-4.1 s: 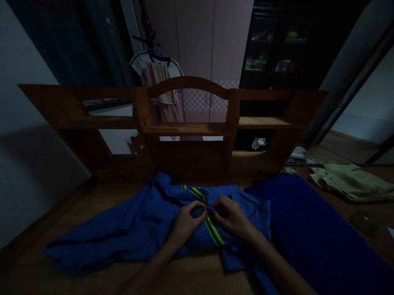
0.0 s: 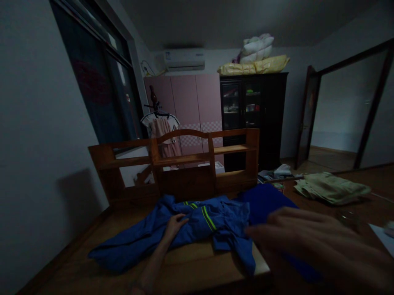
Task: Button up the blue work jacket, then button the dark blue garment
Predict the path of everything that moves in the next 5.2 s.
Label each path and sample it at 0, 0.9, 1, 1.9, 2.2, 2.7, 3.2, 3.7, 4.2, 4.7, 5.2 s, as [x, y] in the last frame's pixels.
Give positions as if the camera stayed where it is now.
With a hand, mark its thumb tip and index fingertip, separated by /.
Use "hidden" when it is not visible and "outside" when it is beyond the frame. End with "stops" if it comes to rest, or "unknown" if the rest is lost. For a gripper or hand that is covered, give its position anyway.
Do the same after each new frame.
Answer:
left hand: [189, 219]/[189, 217] [191, 217]/[191, 212] [192, 215]/[192, 210] [191, 210]/[191, 208] [191, 211]/[190, 208] [190, 208]/[190, 206] [190, 207]/[192, 205] [191, 207]/[193, 206] [191, 210]/[192, 207] [190, 211]/[191, 208] [177, 222]/[178, 219]

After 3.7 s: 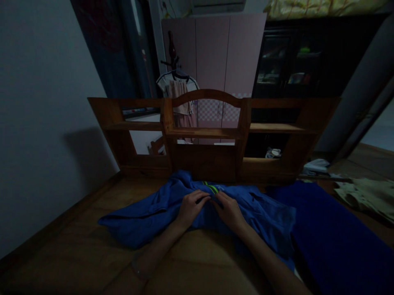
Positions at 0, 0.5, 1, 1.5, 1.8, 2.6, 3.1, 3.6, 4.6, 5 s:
blue work jacket with neon stripes: [203, 211] [205, 213] [203, 213] [201, 210] [198, 210] [213, 204] [213, 211] [211, 212] [204, 209] [204, 209]
left hand: [210, 197]/[212, 195] [210, 200]/[211, 197] [208, 201]/[210, 197] [189, 211]/[191, 206] [170, 201]/[185, 187] [194, 178]/[194, 179] [202, 204]/[202, 195] [215, 192]/[211, 190] [208, 199]/[211, 197] [210, 202]/[210, 198]
right hand: [213, 201]/[211, 199] [216, 205]/[210, 198] [214, 204]/[210, 197] [220, 200]/[215, 195] [228, 203]/[217, 197] [248, 190]/[244, 174] [230, 204]/[225, 187] [230, 203]/[224, 194] [218, 199]/[214, 198] [218, 201]/[212, 199]

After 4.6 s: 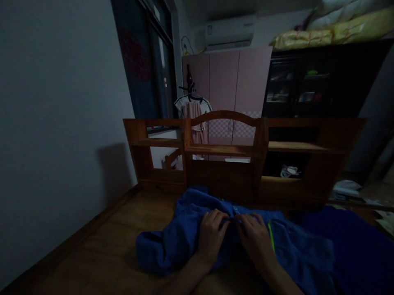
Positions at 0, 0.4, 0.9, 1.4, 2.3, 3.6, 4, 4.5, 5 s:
blue work jacket with neon stripes: [225, 234] [226, 233] [227, 234] [228, 235] [230, 240] [231, 236] [231, 234] [232, 233] [228, 237]
left hand: [229, 222]/[232, 220] [231, 226]/[231, 221] [228, 224]/[232, 225] [229, 224]/[230, 222] [228, 227]/[233, 223] [230, 228]/[232, 224] [230, 223]/[226, 216] [224, 225]/[230, 216] [229, 233]/[229, 224]
right hand: [240, 223]/[235, 222] [240, 225]/[233, 222] [239, 228]/[236, 228] [238, 228]/[236, 227] [237, 230]/[236, 231] [240, 232]/[234, 224] [250, 219]/[246, 213] [252, 223]/[250, 201] [235, 232]/[234, 224]

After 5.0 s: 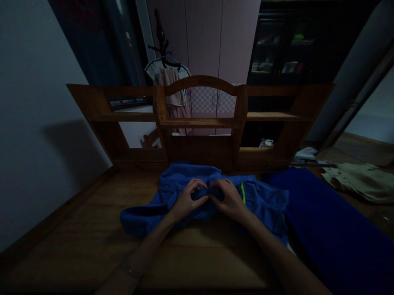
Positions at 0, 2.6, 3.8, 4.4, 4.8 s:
left hand: [207, 197]/[207, 190] [209, 202]/[210, 198] [205, 197]/[208, 193] stops
right hand: [212, 195]/[212, 189] [247, 203]/[238, 196] [214, 199]/[214, 198] stops

